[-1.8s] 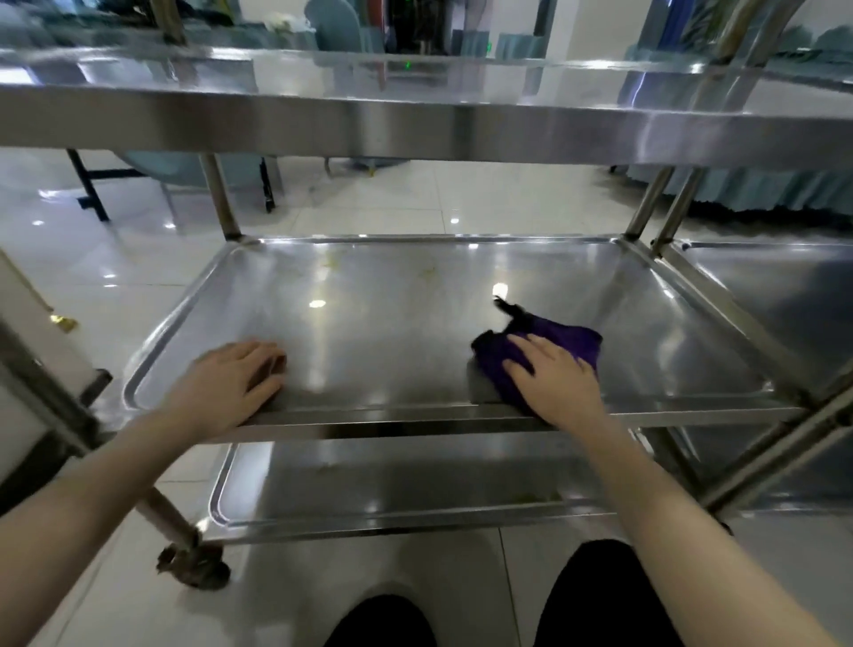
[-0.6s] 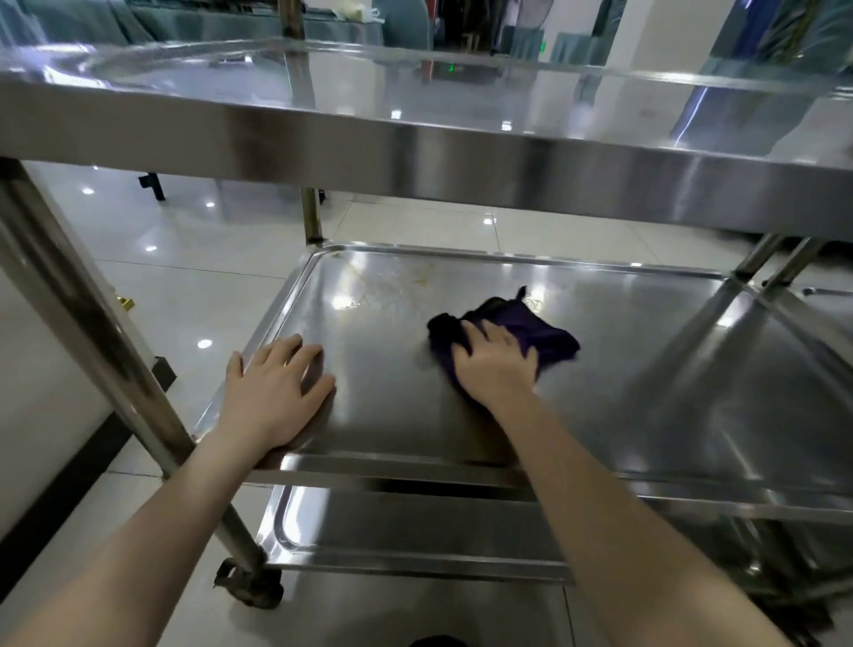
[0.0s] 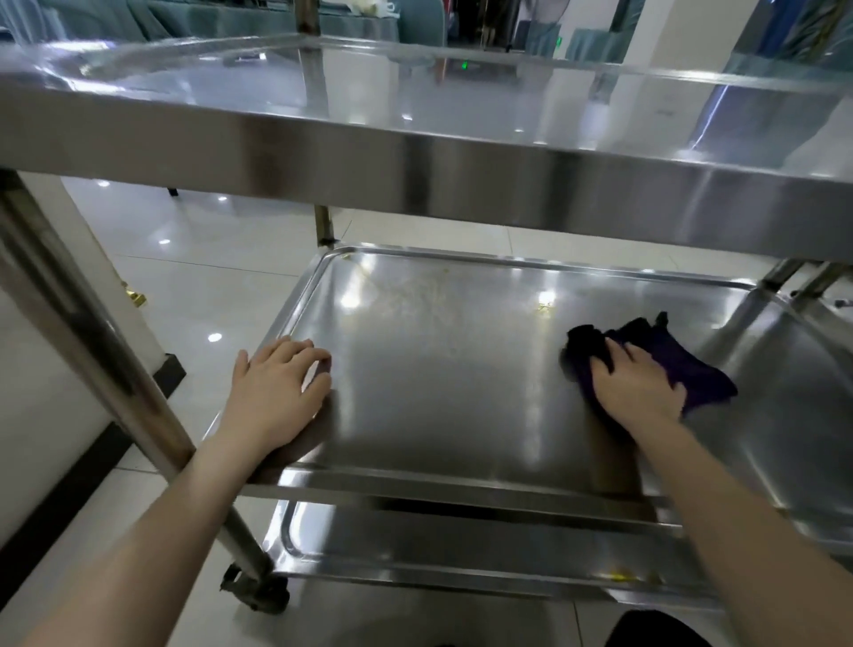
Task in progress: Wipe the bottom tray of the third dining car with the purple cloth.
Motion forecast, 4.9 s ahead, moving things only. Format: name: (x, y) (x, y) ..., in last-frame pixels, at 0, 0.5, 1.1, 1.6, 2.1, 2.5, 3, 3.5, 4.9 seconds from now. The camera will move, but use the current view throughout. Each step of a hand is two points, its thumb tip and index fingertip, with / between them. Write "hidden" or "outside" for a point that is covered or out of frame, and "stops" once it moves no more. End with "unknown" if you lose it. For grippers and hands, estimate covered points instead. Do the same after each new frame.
purple cloth: (645, 365) (410, 329) (328, 305) (530, 355) (388, 389) (537, 411) (588, 474) (435, 417) hidden
left hand: (324, 372)/(327, 357) (303, 356)/(301, 335) (277, 337)/(266, 303) (291, 356)/(287, 325) (278, 375)/(289, 347) (302, 380)/(314, 364) (320, 405)/(337, 382) (342, 420)/(353, 393) unknown
right hand: (596, 357)/(606, 339) (384, 336)/(387, 317) (284, 325)/(285, 305) (492, 361)/(497, 339) (372, 418)/(364, 384) (491, 422)/(495, 389) (564, 471)/(571, 445) (387, 433)/(391, 398) unknown

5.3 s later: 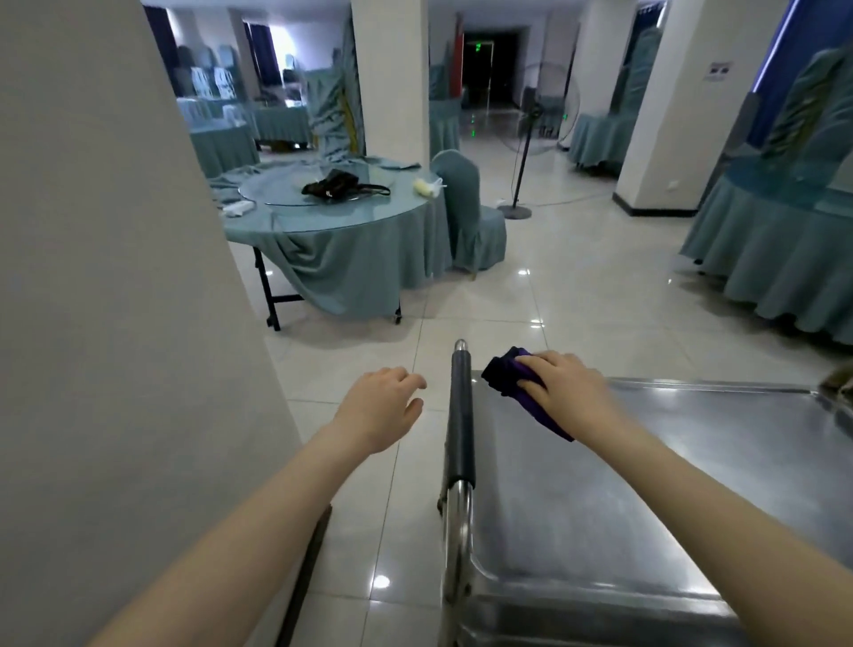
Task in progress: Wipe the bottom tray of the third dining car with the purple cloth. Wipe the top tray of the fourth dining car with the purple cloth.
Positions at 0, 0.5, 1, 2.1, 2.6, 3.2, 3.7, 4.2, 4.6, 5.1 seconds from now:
purple cloth: (522, 384) (500, 316) (523, 298) (603, 278) (669, 298) (711, 320) (697, 346) (688, 462) (694, 493) (706, 477)
left hand: (422, 393)/(425, 379) (426, 300)/(432, 297) (471, 267)/(482, 267) (604, 238)/(618, 243) (686, 256)/(700, 264) (755, 312)/(768, 324) (749, 349)/(760, 361) (729, 464)/(748, 478) (732, 482)/(757, 494) (746, 480)/(769, 493)
right hand: (521, 377)/(518, 359) (499, 307)/(503, 301) (523, 290)/(532, 286) (604, 270)/(621, 278) (673, 291)/(689, 301) (716, 314)/(729, 328) (702, 342)/(711, 358) (689, 458)/(701, 474) (701, 487)/(719, 504) (703, 468)/(721, 486)

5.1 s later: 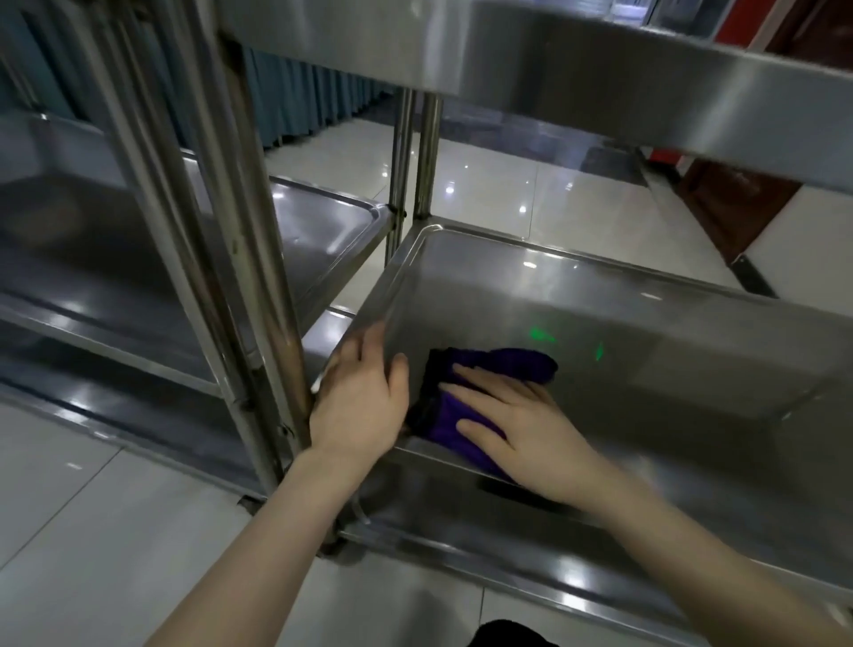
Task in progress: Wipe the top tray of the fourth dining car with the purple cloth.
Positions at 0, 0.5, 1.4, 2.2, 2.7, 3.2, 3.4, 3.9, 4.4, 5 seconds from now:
purple cloth: (477, 398) (428, 301) (423, 385) (572, 344) (652, 470) (599, 381) (646, 480) (682, 435) (718, 380) (768, 374)
left hand: (398, 355)/(382, 319) (395, 342)/(375, 300) (385, 336)/(371, 299) (503, 385)/(497, 346) (525, 410)/(508, 378) (533, 412)/(519, 376) (529, 415)/(517, 384) (542, 420)/(523, 385) (636, 457)/(611, 414) (718, 447)/(707, 414)
right hand: (463, 420)/(445, 382) (410, 307)/(404, 286) (411, 408)/(389, 379) (547, 344)/(546, 318) (639, 493)/(602, 444) (575, 383)/(568, 353) (626, 487)/(606, 441) (655, 437)/(647, 400) (688, 375)/(679, 351) (738, 362)/(732, 342)

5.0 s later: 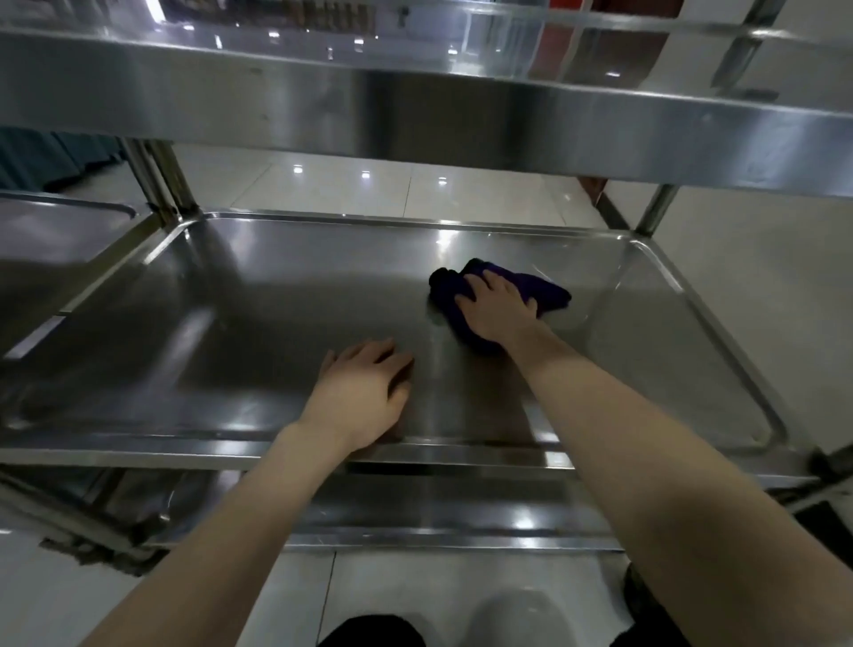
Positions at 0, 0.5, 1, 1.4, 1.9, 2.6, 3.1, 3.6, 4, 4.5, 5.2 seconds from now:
purple cloth: (493, 300) (560, 378) (631, 410) (627, 304) (684, 366) (721, 371) (485, 300) (576, 314) (652, 340) (472, 341) (475, 375)
left hand: (405, 378)/(410, 349) (467, 362)/(470, 334) (522, 364)/(512, 330) (538, 368)/(533, 330) (539, 368)/(532, 328) (538, 364)/(532, 330) (415, 342)/(404, 313) (415, 341)/(408, 310) (414, 341)/(406, 315) (391, 343)/(397, 324) (378, 373)/(378, 347)
right hand: (460, 295)/(467, 277) (533, 387)/(529, 348) (607, 421)/(596, 378) (600, 299)/(602, 281) (657, 362)/(652, 332) (694, 363)/(697, 336) (466, 306)/(464, 284) (544, 314)/(551, 291) (620, 333)/(626, 313) (442, 347)/(444, 318) (441, 385)/(444, 350)

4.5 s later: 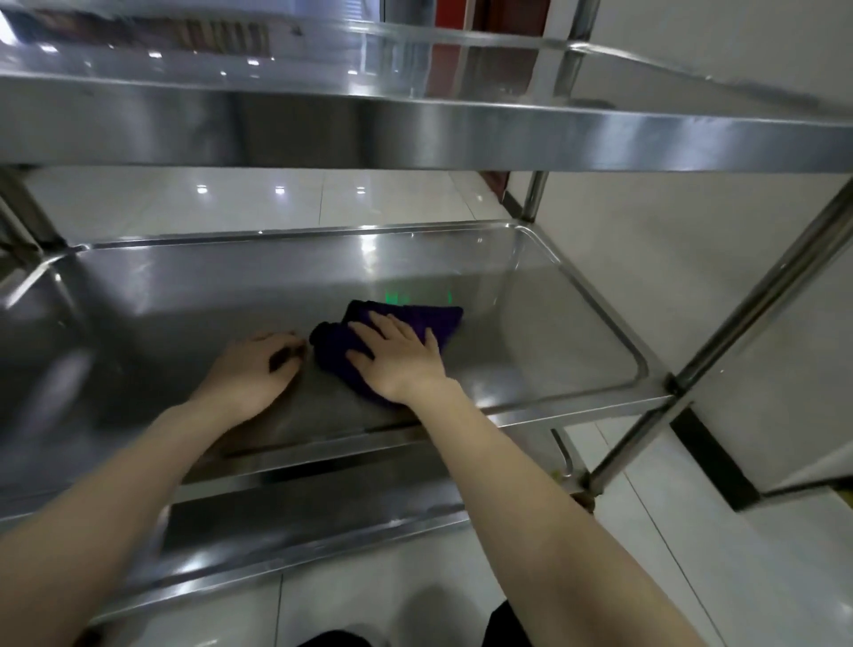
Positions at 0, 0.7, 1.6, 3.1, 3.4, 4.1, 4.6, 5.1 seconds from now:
purple cloth: (381, 341) (386, 373) (404, 396) (379, 308) (526, 309) (452, 311) (292, 367) (176, 411)
left hand: (298, 355)/(304, 336) (286, 387)/(285, 361) (230, 419)/(239, 399) (231, 401)/(239, 376) (128, 395)/(138, 368) (126, 394)/(136, 368) (114, 384)/(132, 369) outside
right hand: (351, 352)/(351, 324) (353, 389)/(353, 354) (376, 412)/(376, 376) (347, 315)/(351, 292) (493, 302)/(505, 285) (421, 310)/(430, 291) (255, 379)/(263, 344) (121, 433)/(140, 389)

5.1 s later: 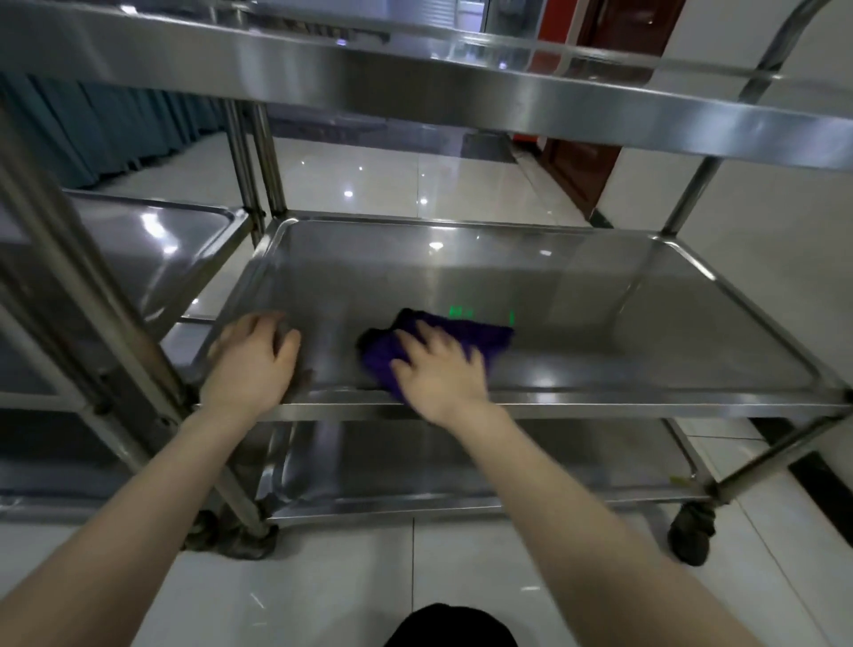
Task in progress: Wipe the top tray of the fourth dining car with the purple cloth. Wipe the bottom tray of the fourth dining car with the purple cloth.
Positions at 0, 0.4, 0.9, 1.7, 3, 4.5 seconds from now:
purple cloth: (429, 350) (517, 360) (336, 349) (348, 324) (279, 275) (355, 504)
left hand: (291, 332)/(279, 322) (286, 345)/(271, 325) (258, 322)/(261, 314) (238, 310)/(248, 298) (252, 329)/(249, 315) (271, 540)/(271, 515)
right hand: (396, 359)/(398, 330) (488, 360)/(493, 332) (284, 357)/(285, 328) (323, 331)/(324, 303) (251, 278)/(252, 263) (360, 515)/(346, 487)

